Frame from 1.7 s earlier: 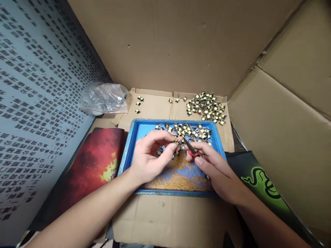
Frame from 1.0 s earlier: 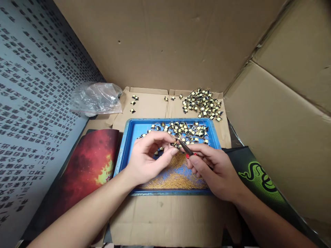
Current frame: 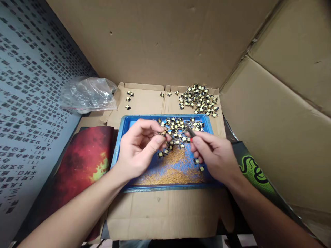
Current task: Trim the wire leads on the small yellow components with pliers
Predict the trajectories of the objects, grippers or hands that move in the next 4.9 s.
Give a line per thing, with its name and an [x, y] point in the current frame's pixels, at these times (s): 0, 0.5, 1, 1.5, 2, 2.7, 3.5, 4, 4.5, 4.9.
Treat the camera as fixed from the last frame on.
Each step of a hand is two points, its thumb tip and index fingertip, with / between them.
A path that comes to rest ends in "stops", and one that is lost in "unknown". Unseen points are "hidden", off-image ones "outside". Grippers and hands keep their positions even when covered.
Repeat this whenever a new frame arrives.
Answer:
red-handled pliers: [192, 136] [183, 147] [191, 147] [178, 146] [177, 150] [184, 149] [201, 143] [202, 146] [202, 149] [208, 146]
small yellow and black component: [164, 134] [171, 140] [165, 134] [156, 119] [152, 100] [162, 107] stops
small yellow and black component: hidden hidden hidden hidden hidden hidden [173, 125] [182, 150] [182, 150] [185, 148]
left hand: [165, 140]/[162, 134] [173, 145]/[169, 140] [166, 139]/[164, 132] [155, 118]/[158, 114] [151, 104]/[153, 102] [137, 115]/[130, 87] [173, 125]/[174, 118] [188, 159]/[189, 144] [184, 155]/[190, 146] [184, 159]/[189, 146]
right hand: [194, 139]/[185, 137] [185, 152]/[175, 148] [186, 152]/[178, 141] [184, 151]/[170, 135] [181, 154]/[168, 139] [182, 154]/[173, 140] [191, 147]/[186, 132] [188, 150]/[187, 148] [186, 153]/[188, 151] [185, 154]/[192, 145]

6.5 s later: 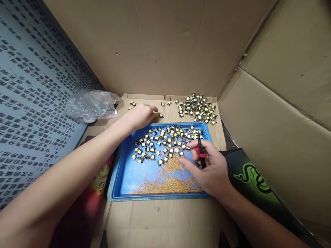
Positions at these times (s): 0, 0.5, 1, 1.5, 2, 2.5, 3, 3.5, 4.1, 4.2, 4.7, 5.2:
red-handled pliers: [201, 154] [199, 153] [197, 151] [197, 152] [197, 153] [197, 154] [173, 170] [181, 170] stops
small yellow and black component: [155, 113] [160, 116] [147, 115] stops
few yellow and black components: [132, 105] [132, 105] [132, 105] [130, 107] [128, 107] [129, 110] [159, 136] [171, 163] [172, 164] [173, 161] [172, 160] [172, 158]
left hand: [156, 114]/[156, 114] [159, 118]/[165, 115] [133, 107]/[138, 98] [132, 109]/[134, 107] [132, 114]/[132, 109] [131, 113]/[132, 110] [162, 135]/[163, 127] [173, 163]/[181, 154] [174, 158]/[176, 157] [174, 157]/[173, 158] [172, 160]/[177, 152] [173, 161]/[175, 153]
right hand: [181, 157]/[186, 147] [181, 157]/[184, 147] [181, 156]/[183, 147] [182, 156]/[183, 146] [182, 157]/[183, 147] [182, 155]/[182, 148] [174, 169]/[164, 159] [184, 163]/[173, 151] [186, 163]/[180, 151] [186, 163]/[182, 151] [186, 160]/[183, 150] [188, 162]/[186, 150]

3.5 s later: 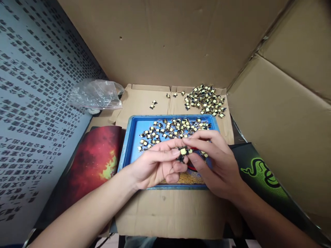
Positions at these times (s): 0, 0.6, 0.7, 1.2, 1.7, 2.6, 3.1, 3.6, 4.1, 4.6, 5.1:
few yellow and black components: [183, 153] [183, 154] [184, 151] [184, 150] [184, 148] [179, 151] [179, 151] [163, 125] [154, 111] [148, 101] [136, 98]
small yellow and black component: hidden [191, 149] [192, 148] [193, 147] [194, 148] [190, 150] [189, 150] [182, 173] [179, 174] [183, 155] [187, 148]
left hand: [183, 154]/[191, 146] [183, 149]/[185, 149] [183, 148]/[182, 149] [182, 151]/[187, 143] [182, 152]/[185, 144] [190, 159]/[184, 145] [187, 156]/[186, 144] [166, 88]/[157, 105] [155, 107]/[154, 103] [149, 105]/[148, 104] [146, 85]/[139, 98]
right hand: [194, 155]/[184, 142] [195, 155]/[191, 142] [195, 154]/[193, 142] [196, 152]/[193, 140] [198, 153]/[198, 141] [194, 154]/[190, 145] [193, 154]/[188, 145] [196, 145]/[190, 132] [182, 176]/[179, 176] [186, 157]/[182, 156] [190, 150]/[185, 147]

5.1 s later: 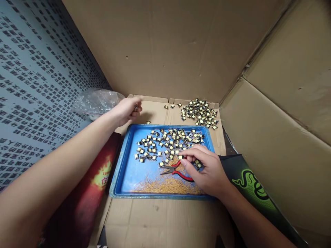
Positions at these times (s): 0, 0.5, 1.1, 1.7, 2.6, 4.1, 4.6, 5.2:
red-handled pliers: [177, 170] [177, 170] [177, 170] [177, 170] [177, 170] [188, 169] [191, 154] [188, 142]
clear plastic zip bag: [97, 103] [97, 103] [97, 103] [105, 103] [111, 85] hidden [132, 114] [136, 114]
few yellow and black components: [137, 108] [155, 109] [147, 105] [140, 102] [140, 102] hidden hidden hidden
small yellow and black component: [180, 157] [188, 148] hidden hidden hidden hidden hidden hidden
left hand: [147, 98]/[139, 108] [162, 108]/[159, 114] [171, 107]/[167, 116] [108, 113]/[95, 110] [95, 61]/[97, 58] unknown
right hand: [184, 159]/[179, 156] [192, 152]/[187, 145] [185, 162]/[181, 142] [180, 174]/[176, 162] [182, 166]/[180, 159] [194, 177]/[197, 169] [192, 157]/[191, 153] [207, 185]/[201, 168]

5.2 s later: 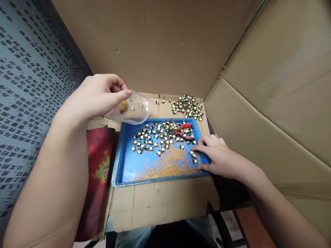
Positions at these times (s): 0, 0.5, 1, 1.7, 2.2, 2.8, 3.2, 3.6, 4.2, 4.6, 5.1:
clear plastic zip bag: [132, 108] [133, 110] [133, 110] [133, 110] [134, 111] [133, 112] [134, 111] [134, 113] [137, 114] stops
left hand: [133, 94]/[126, 97] [133, 95]/[127, 99] [133, 96]/[128, 99] [134, 97]/[129, 99] [136, 98]/[129, 100] [139, 98]/[131, 101] [139, 99]/[133, 101] [140, 100]/[134, 101] [141, 102]/[136, 102] [142, 103]/[137, 103] [143, 104]/[137, 103]
right hand: [198, 167]/[192, 153] [197, 162]/[189, 154] [199, 150]/[198, 152] [197, 158]/[198, 158] [201, 154]/[201, 152] [179, 166]/[174, 157] [167, 169]/[169, 155] [162, 156]/[163, 147] [166, 156]/[164, 146] [169, 164]/[166, 157] [163, 157]/[160, 142]

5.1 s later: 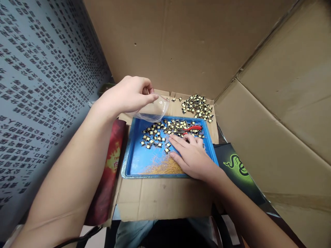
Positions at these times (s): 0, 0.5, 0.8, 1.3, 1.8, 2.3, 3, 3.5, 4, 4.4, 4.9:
left hand: [158, 99]/[152, 98] [158, 99]/[152, 98] [159, 100]/[153, 98] [160, 101]/[154, 99] [160, 101]/[153, 99] [160, 101]/[153, 99] [162, 101]/[156, 100] [163, 103]/[157, 101] [161, 97]/[152, 96] [165, 101]/[155, 99] [164, 101]/[156, 99]
right hand: [171, 153]/[168, 138] [176, 152]/[171, 146] [177, 152]/[174, 141] [170, 150]/[165, 139] [190, 159]/[182, 154] [189, 155]/[187, 153] [185, 145]/[180, 128] [196, 164]/[175, 158] [204, 164]/[181, 152] [190, 169]/[161, 170] [181, 168]/[146, 174]

